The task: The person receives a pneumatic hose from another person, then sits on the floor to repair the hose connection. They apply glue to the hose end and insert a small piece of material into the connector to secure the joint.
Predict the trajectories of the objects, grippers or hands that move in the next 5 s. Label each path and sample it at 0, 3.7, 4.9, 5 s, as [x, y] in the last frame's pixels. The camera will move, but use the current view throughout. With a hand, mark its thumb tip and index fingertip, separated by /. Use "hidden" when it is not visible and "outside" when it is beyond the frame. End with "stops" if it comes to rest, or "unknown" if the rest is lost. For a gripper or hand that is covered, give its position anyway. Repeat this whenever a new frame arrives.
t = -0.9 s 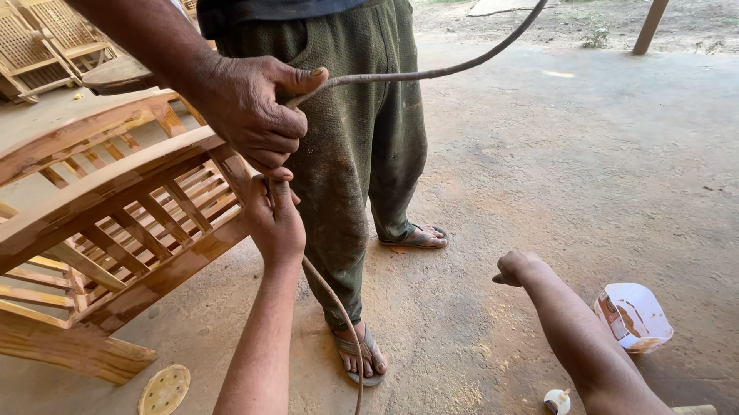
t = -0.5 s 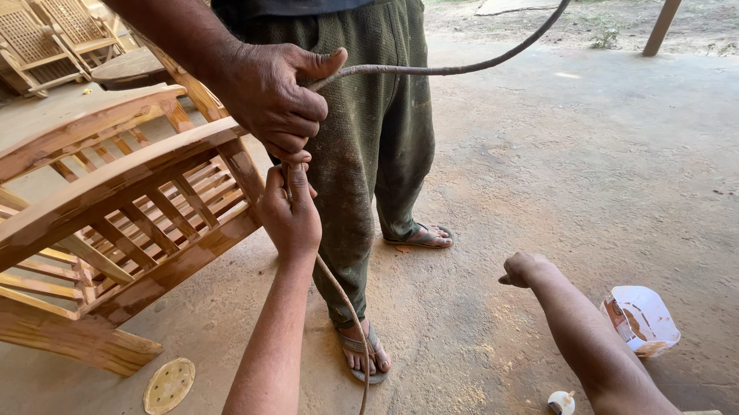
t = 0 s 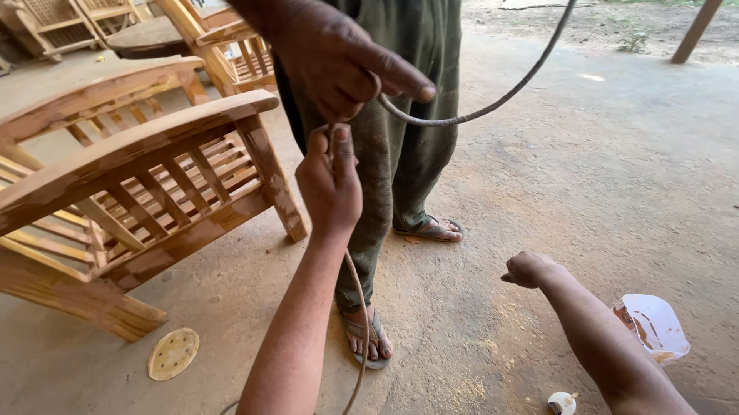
right hand: [491, 280]/[510, 280] [430, 289]/[449, 287] [476, 283]/[494, 279] [477, 282]/[494, 278]

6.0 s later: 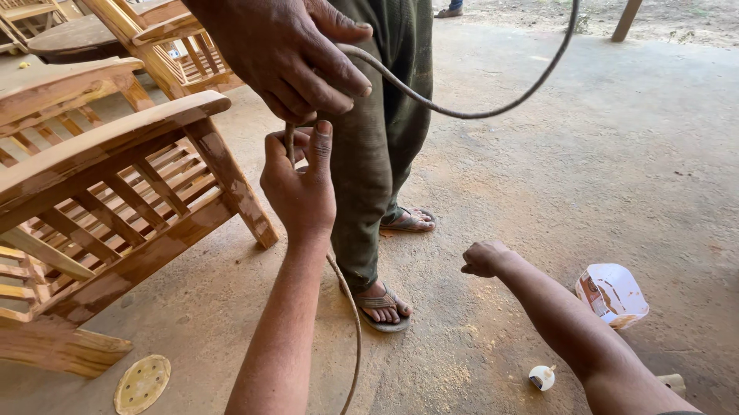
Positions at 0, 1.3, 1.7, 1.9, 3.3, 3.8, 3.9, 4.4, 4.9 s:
grey-brown pneumatic hose: [290, 144] [325, 130] [343, 108] [358, 133] [361, 137] [374, 219] [378, 212] [372, 246] [355, 256]
orange pneumatic orbital sander: hidden hidden hidden hidden [547, 41] [547, 41] [547, 41] [563, 62] [522, 106]
left hand: [325, 128]/[311, 141] [351, 98]/[344, 96] [380, 121]/[332, 77] [385, 138]/[340, 91] [370, 134]/[355, 115] [377, 156]/[365, 153] [386, 159]/[376, 166] [397, 154]/[380, 172] [374, 150]/[366, 172]
right hand: [452, 273]/[470, 267] [455, 277]/[471, 270] [460, 275]/[476, 271] [458, 276]/[471, 270] [529, 208]/[513, 187] unknown

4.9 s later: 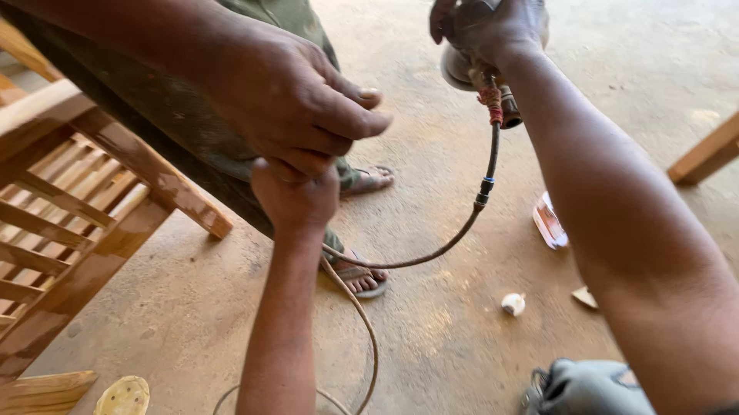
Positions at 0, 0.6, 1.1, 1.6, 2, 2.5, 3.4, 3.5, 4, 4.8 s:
grey-brown pneumatic hose: [329, 251] [357, 371] outside outside outside outside outside outside outside outside
orange pneumatic orbital sander: [483, 58] [478, 211] [460, 286] [466, 297] [462, 302] [462, 302] [462, 302] [462, 302] [464, 315] [463, 317]
left hand: [326, 131]/[321, 156] [365, 282]/[355, 302] [388, 361]/[380, 388] [401, 364]/[394, 391] [413, 363]/[410, 387] [431, 379]/[423, 399] [440, 375]/[431, 387] [449, 382]/[438, 393] outside outside
right hand: [437, 31]/[479, 2] [477, 213]/[511, 178] [453, 296]/[478, 264] [457, 304]/[482, 274] [459, 326]/[460, 291] [450, 370]/[430, 346] outside/[485, 408] [507, 414]/[500, 413] [472, 409]/[466, 403] [463, 407]/[450, 400]

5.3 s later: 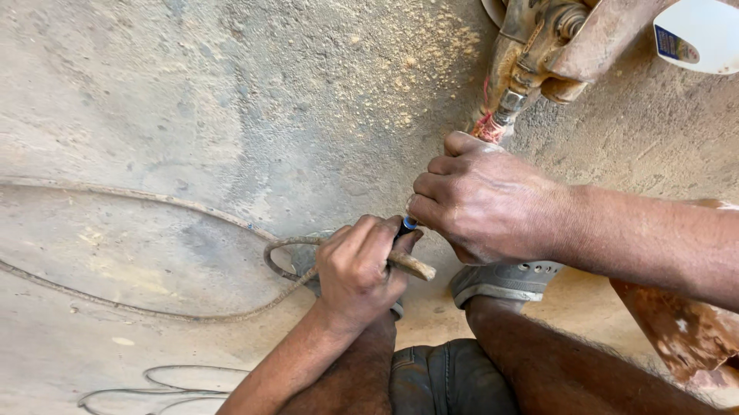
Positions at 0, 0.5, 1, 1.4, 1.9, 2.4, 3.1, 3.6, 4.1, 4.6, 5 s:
grey-brown pneumatic hose: [289, 242] [274, 246] [275, 271] [294, 280] [277, 309] [288, 301] [276, 328] outside outside [370, 300] [247, 394]
orange pneumatic orbital sander: [563, 35] [572, 22] [637, 54] stops
left hand: [414, 235]/[399, 225] [393, 214]/[384, 204] [401, 229]/[383, 217] [410, 225]/[394, 202] [286, 192]/[273, 175] [329, 195]/[328, 168] [274, 225]/[244, 182] [116, 367]/[167, 262] outside/[317, 333] [354, 268]/[337, 244] [99, 391]/[137, 384]
right hand: [447, 231]/[433, 215] [428, 197]/[434, 199] [463, 193]/[464, 166] [572, 139]/[569, 130] [595, 125]/[595, 117] [528, 151]/[524, 140] [435, 165]/[433, 161] [362, 230]/[359, 184] [322, 271]/[313, 238] [432, 93]/[420, 88] [462, 70]/[468, 78]

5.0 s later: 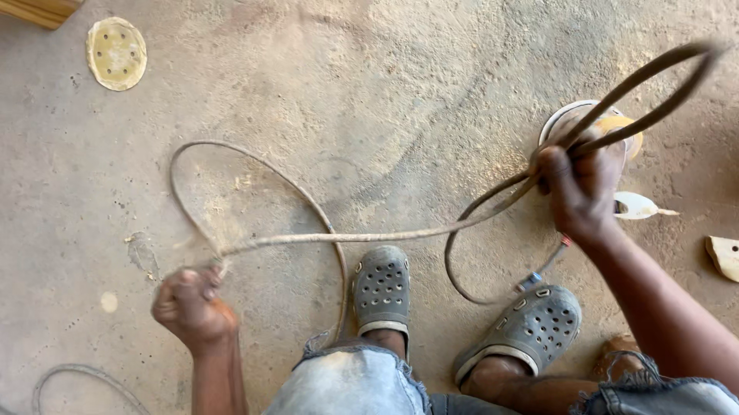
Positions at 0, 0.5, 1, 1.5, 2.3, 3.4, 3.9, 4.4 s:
grey-brown pneumatic hose: [404, 235] [330, 220] [370, 161] [407, 147] [412, 181] [390, 178] [390, 178] [409, 200]
orange pneumatic orbital sander: [595, 138] [595, 138] [601, 150] [606, 156] [592, 151] [589, 161] stops
left hand: [194, 267]/[207, 286] [122, 213]/[117, 190] [373, 221]/[377, 216] [423, 236]/[429, 238] [409, 274]/[410, 265] [443, 281]/[443, 274] [497, 294]/[490, 278] [520, 317]/[518, 306]
right hand: [543, 152]/[541, 161] [480, 156]/[482, 153] [470, 217]/[495, 211] [479, 222]/[497, 228] [470, 245]/[483, 242] [632, 240]/[621, 239] [542, 243]/[550, 231] [563, 281]/[520, 257]

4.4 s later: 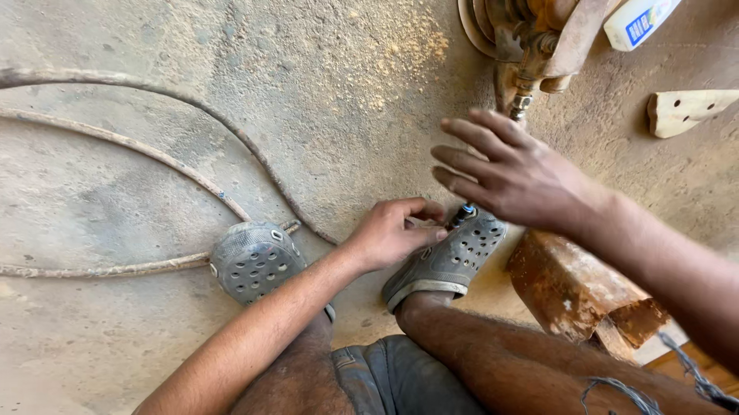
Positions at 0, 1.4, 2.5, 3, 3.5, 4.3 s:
grey-brown pneumatic hose: [248, 144] [124, 166] [149, 198] [154, 204] [158, 198] [151, 199]
orange pneumatic orbital sander: [537, 29] [493, 155] [486, 158] [485, 159] [486, 162] [467, 164]
left hand: [444, 236]/[440, 215] [337, 221]/[313, 171] [338, 240]/[331, 218] [340, 236]/[336, 222] [333, 240]/[330, 219] [303, 230]/[294, 215]
right hand: [491, 181]/[439, 163] [460, 209]/[482, 139] [358, 237]/[351, 218] [375, 237]/[361, 213] [363, 235]/[355, 210] [360, 222]/[360, 205]

